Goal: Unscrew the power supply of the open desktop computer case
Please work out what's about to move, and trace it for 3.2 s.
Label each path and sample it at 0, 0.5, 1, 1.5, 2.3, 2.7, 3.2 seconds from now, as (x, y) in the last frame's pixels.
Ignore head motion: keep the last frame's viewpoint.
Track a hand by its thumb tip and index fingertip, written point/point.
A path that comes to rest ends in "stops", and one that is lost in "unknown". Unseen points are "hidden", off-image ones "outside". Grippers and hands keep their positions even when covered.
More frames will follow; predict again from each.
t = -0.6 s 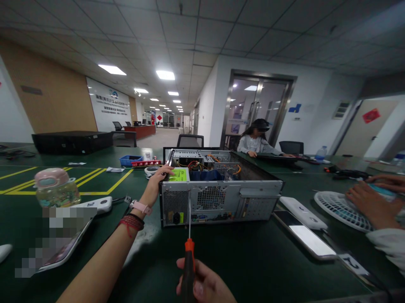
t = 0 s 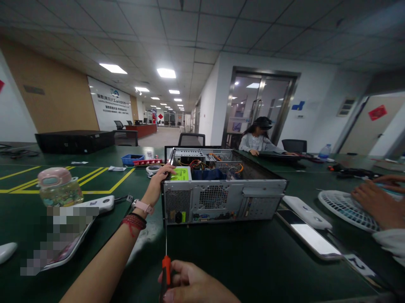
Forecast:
right hand: outside/(156, 279) outside/(158, 280) (170, 297)/(163, 277) (165, 300)/(160, 282) (172, 302)/(160, 297) outside (176, 300)/(161, 299)

